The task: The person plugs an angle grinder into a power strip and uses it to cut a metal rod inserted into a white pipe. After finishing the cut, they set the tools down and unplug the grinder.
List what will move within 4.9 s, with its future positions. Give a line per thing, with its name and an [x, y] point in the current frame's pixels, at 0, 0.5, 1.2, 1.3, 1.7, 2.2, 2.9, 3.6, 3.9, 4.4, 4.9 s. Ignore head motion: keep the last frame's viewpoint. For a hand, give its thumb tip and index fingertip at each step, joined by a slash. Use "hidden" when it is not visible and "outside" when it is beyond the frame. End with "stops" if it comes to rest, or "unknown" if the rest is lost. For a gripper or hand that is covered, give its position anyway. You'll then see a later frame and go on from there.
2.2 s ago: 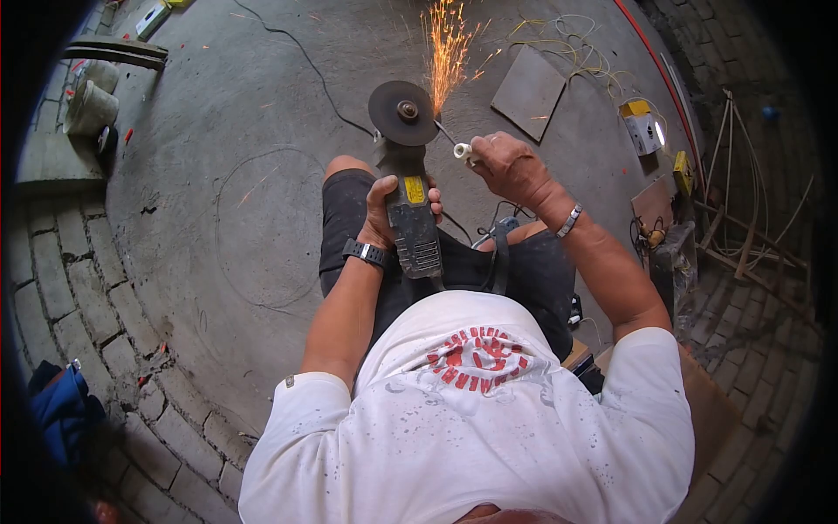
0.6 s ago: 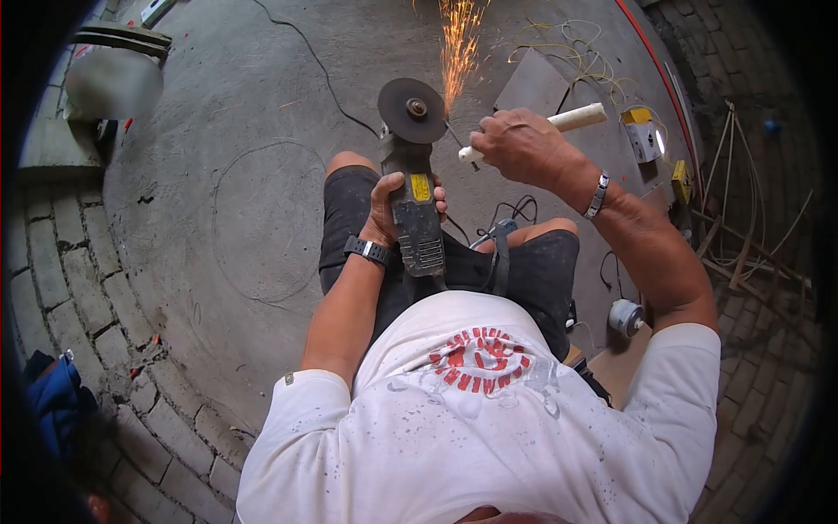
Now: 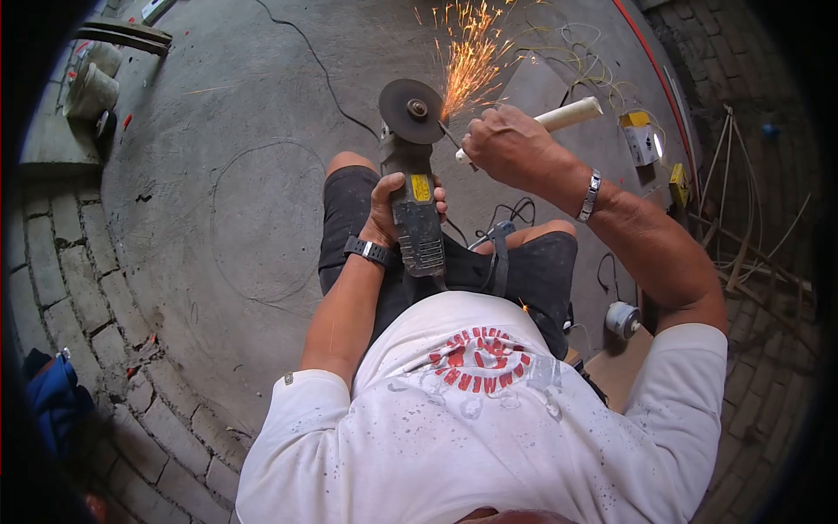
white pipe with metal rod: [529, 130] [510, 136] [490, 189] [489, 189] [482, 194] [491, 194] [465, 189] [467, 192] [474, 194] [500, 185] [525, 162]
right hand: [489, 154]/[489, 147] [474, 147]/[474, 139] [496, 131]/[467, 147] [494, 132]/[467, 149] [490, 139]/[466, 155] [489, 137]/[469, 155] [472, 151]/[462, 163] [476, 150]/[464, 163] [478, 145]/[466, 162] [495, 132]/[482, 153] [488, 170]/[497, 159]

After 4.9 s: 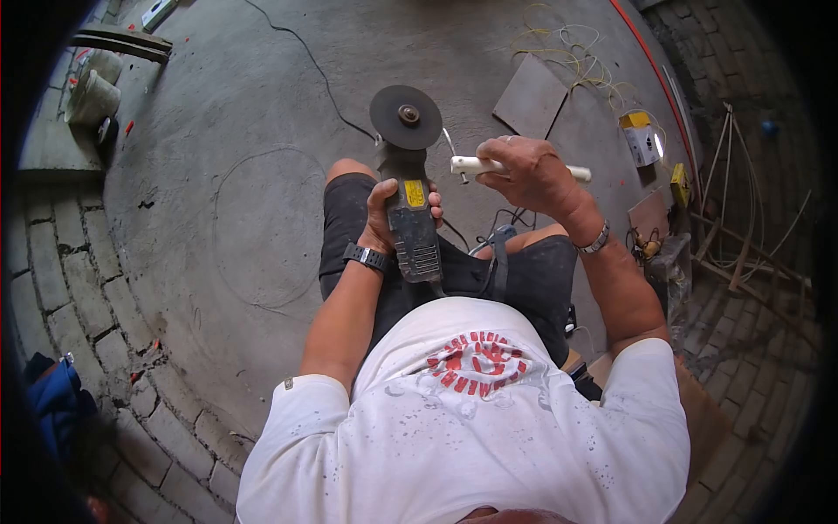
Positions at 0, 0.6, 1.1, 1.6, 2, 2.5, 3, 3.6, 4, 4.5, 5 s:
dark grey angle grinder: [410, 186] [409, 186] [409, 186] [409, 186] [409, 187] [406, 183] [421, 185] [495, 150] [502, 180] [510, 162] [535, 163]
white pipe with metal rod: [520, 168] [524, 135] [523, 127] [519, 130] [516, 141] [610, 219] [657, 257] [613, 251] [549, 243] [540, 246] [555, 253]
left hand: [388, 179]/[433, 184] [388, 182]/[433, 184] [389, 181]/[432, 185] [389, 180]/[431, 184] [390, 180]/[431, 184] [385, 183]/[433, 184] [402, 189]/[443, 182] [487, 121]/[512, 132] [513, 162]/[519, 174] [533, 171]/[526, 174] [490, 142]/[543, 162]
right hand: [483, 176]/[492, 165] [478, 149]/[474, 147] [478, 150]/[471, 147] [473, 151]/[474, 148] [469, 162]/[471, 158] [572, 216]/[592, 206] [622, 258]/[644, 261] [619, 216]/[610, 223] [534, 212]/[536, 223] [518, 244]/[522, 205] [552, 247]/[529, 200]

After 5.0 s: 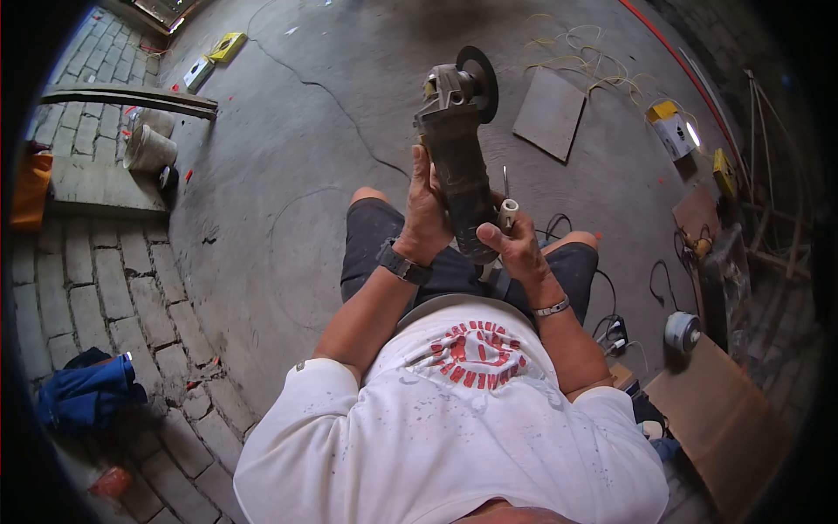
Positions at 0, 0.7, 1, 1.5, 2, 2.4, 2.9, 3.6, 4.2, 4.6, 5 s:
dark grey angle grinder: [457, 157] [460, 168] [456, 164] [474, 135] [608, 94] [708, 117] [717, 82] [767, 178] [753, 217] [727, 214] [716, 215]
white pipe with metal rod: [499, 237] [495, 233] [490, 228] [497, 182] [707, 202] [760, 261] [731, 290] [728, 323] [726, 318] [741, 271] [737, 264]
left hand: [408, 150]/[471, 155] [446, 169]/[467, 167] [463, 166]/[468, 172] [482, 140]/[484, 149] [617, 91]/[608, 98] [712, 114]/[702, 119] [717, 79]/[713, 89] [766, 180]/[760, 181] [752, 219]/[748, 224] [725, 216]/[724, 217] [714, 214]/[713, 215]
right hand: [481, 228]/[473, 193] [468, 238]/[473, 222] [468, 234]/[474, 210] [488, 171]/[494, 169] [696, 178]/[702, 171] [753, 238]/[762, 228] [729, 264]/[729, 273] [734, 308]/[728, 311] [717, 313]/[715, 315] [729, 269]/[729, 269] [723, 264]/[723, 263]

